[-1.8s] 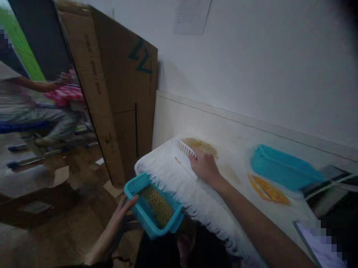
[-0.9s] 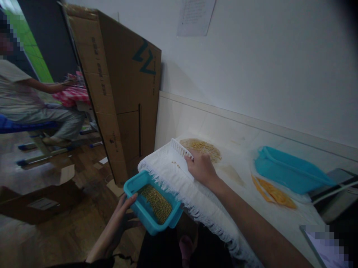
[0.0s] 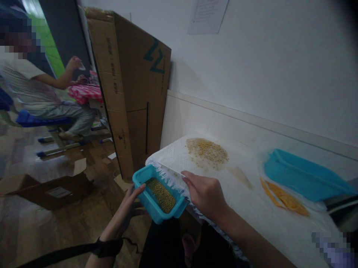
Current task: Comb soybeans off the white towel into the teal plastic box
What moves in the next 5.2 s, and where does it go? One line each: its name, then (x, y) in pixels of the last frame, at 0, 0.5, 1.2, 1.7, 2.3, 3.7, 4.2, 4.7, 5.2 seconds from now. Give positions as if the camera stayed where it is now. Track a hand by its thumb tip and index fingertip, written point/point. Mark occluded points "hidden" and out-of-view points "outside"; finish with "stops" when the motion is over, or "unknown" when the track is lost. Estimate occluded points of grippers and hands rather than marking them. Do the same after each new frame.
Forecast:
teal plastic box: (159, 194) (159, 197) (159, 203) (162, 204) (162, 205) (163, 206) (163, 203) (166, 203) (167, 205)
white slotted plastic comb: (169, 172) (204, 156) (206, 155) (203, 154) (202, 157) (197, 165) (195, 165) (191, 170) (190, 176)
left hand: (145, 183)/(144, 181) (145, 186)/(144, 185) (146, 195)/(142, 192) (149, 196)/(145, 191) (149, 197)/(145, 193) (150, 196)/(144, 192) (149, 195)/(144, 191) (153, 194)/(148, 190) (154, 194)/(149, 190)
right hand: (187, 179)/(179, 174) (214, 162)/(210, 157) (215, 159)/(212, 156) (212, 159)/(207, 155) (209, 161)/(205, 156) (207, 167)/(202, 162) (205, 169)/(199, 164) (202, 174)/(195, 169) (205, 176)/(199, 172)

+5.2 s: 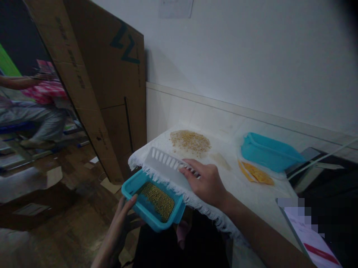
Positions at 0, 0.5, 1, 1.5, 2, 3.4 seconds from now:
white slotted plastic comb: (170, 168) (187, 148) (185, 149) (180, 152) (177, 155) (180, 169)
right hand: (184, 167)/(178, 164) (194, 147)/(190, 144) (191, 147)/(187, 146) (186, 150)/(182, 149) (183, 154)/(179, 152) (186, 167)/(186, 167)

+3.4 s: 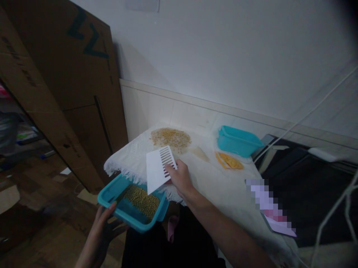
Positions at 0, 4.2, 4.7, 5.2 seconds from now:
white slotted plastic comb: (160, 168) (205, 146) (194, 146) (187, 141)
right hand: (166, 165)/(167, 165) (210, 144)/(214, 144) (200, 144)/(201, 145) (194, 141)/(194, 142)

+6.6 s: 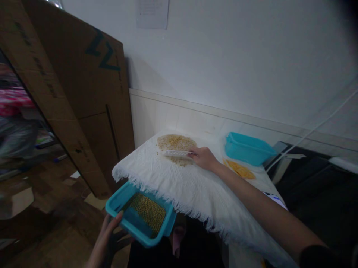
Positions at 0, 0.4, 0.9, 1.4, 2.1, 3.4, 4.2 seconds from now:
white slotted plastic comb: (177, 155) (177, 150) (167, 157) (186, 157) (203, 156) (180, 149) (207, 161)
right hand: (189, 155)/(189, 157) (185, 149)/(187, 150) (173, 154)/(172, 153) (191, 155)/(191, 154) (210, 151)/(211, 153) (189, 150)/(189, 152) (217, 162)/(216, 163)

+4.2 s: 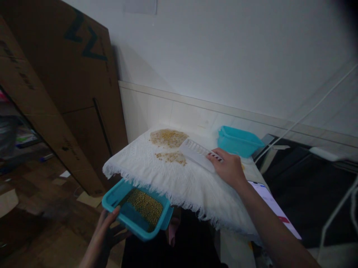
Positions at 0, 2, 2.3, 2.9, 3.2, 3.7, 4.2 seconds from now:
teal plastic box: (138, 208) hidden (148, 217) stops
white slotted plastic comb: (199, 155) (196, 170) (193, 168) (173, 182) (167, 196) (193, 165) (190, 165)
right hand: (209, 155)/(208, 156) (207, 174)/(204, 175) (203, 172)/(199, 172) (189, 185)/(186, 186) (188, 201)/(183, 200) (203, 167)/(201, 166) (200, 167)/(197, 167)

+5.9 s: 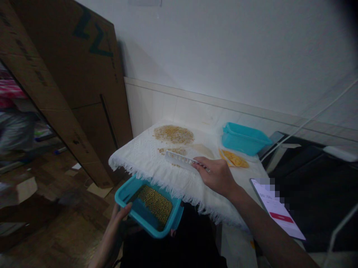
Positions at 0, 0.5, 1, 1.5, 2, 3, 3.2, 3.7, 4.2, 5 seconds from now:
white slotted plastic comb: (184, 162) (183, 162) (177, 167) (163, 186) (185, 155) (186, 161) (183, 159) (173, 165) (159, 181) (199, 159)
right hand: (194, 164)/(191, 163) (193, 164)/(190, 164) (188, 170)/(186, 170) (183, 188)/(180, 188) (193, 157)/(190, 154) (195, 162)/(191, 160) (192, 160)/(189, 158) (184, 168)/(181, 167) (177, 187)/(173, 186) (209, 161)/(206, 160)

